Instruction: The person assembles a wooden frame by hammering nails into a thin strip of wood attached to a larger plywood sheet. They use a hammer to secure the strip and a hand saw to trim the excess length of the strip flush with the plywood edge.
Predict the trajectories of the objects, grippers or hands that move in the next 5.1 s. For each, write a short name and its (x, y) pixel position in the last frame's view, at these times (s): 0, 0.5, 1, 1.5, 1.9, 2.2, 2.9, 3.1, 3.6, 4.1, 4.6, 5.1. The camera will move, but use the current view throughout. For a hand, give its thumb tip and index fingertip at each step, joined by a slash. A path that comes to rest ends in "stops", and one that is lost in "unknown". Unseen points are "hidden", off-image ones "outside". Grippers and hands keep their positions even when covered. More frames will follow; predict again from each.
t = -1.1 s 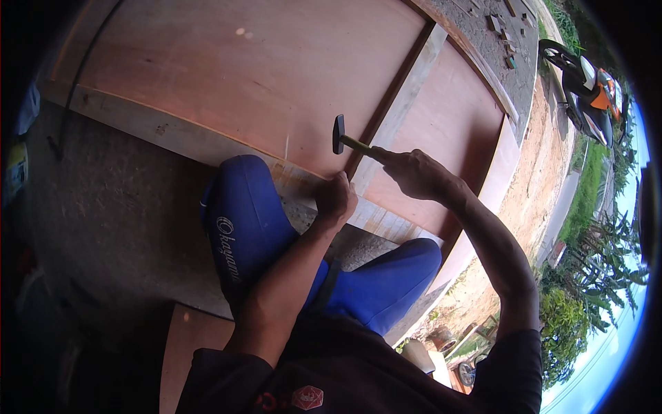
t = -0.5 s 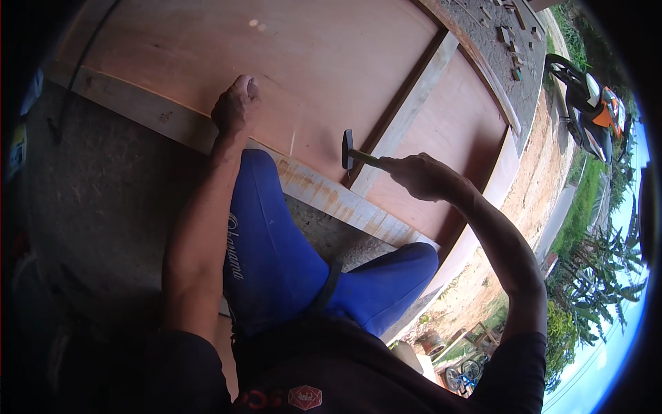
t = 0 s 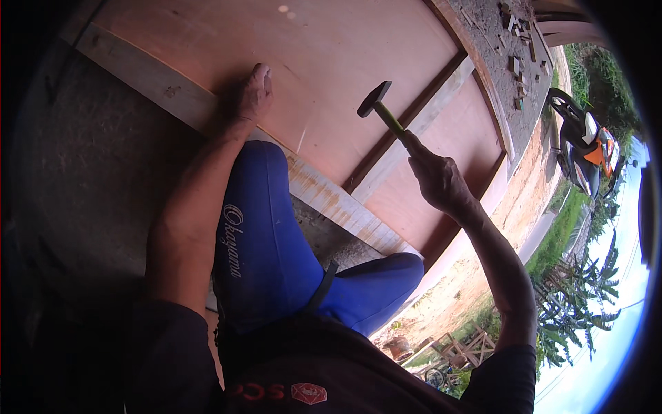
hammer with green handle: (391, 122) (371, 158) (379, 153) (398, 136) (371, 185) (369, 188) (378, 167) (370, 194) (379, 175) (416, 304) (397, 280) (407, 273)
small pale plywood sheet: (482, 219) (482, 219) (482, 219) (482, 219) (482, 219) (482, 219) (482, 219) (482, 219) (482, 219) (482, 219) (475, 237) (480, 219)
left hand: (269, 73)/(268, 71) (271, 71)/(268, 73) (269, 70)/(268, 70) (270, 71)/(267, 72) (272, 71)/(270, 71) (272, 74)/(270, 74) (267, 73)/(267, 72) (269, 74)/(268, 73) (259, 68)/(258, 66) (212, 75)/(214, 80) (194, 112)/(200, 116) (241, 120)/(243, 130)
right hand: (410, 170)/(399, 142) (399, 193)/(382, 166) (407, 180)/(398, 156) (412, 178)/(411, 149) (394, 204)/(385, 177) (391, 213)/(384, 188) (396, 207)/(394, 177) (386, 225)/(383, 198) (379, 224)/(383, 197) (412, 294)/(409, 294) (402, 267)/(401, 264) (410, 260)/(410, 259)

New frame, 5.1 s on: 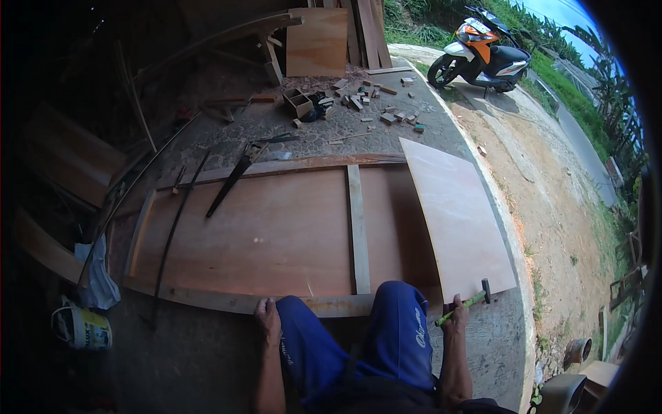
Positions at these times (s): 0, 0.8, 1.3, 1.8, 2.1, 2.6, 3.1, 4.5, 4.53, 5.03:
hammer with green handle: (467, 303) (438, 313) (442, 316) (479, 371) (502, 353) (481, 235) (438, 136) (315, 44) (307, 40) (274, 29)
small pale plywood sheet: (458, 215) (434, 228) (434, 228) (434, 228) (434, 228) (434, 228) (434, 228) hidden hidden hidden
left hand: (269, 298)/(275, 304) (279, 318)/(278, 314) (320, 341)/(321, 337) outside/(273, 409) (237, 390)/(239, 391) (226, 332)/(229, 332) (266, 172)/(268, 175) (232, 130)/(234, 137) (233, 131)/(235, 138) (256, 117)/(258, 121)
right hand: (456, 294)/(458, 294) (446, 322)/(441, 312) (437, 325)/(436, 322) (473, 379)/(475, 391) (499, 353)/(498, 370) (460, 271)/(468, 281) (437, 142)/(442, 142) (321, 45)/(323, 47) (314, 40)/(315, 42) (282, 29)/(277, 27)

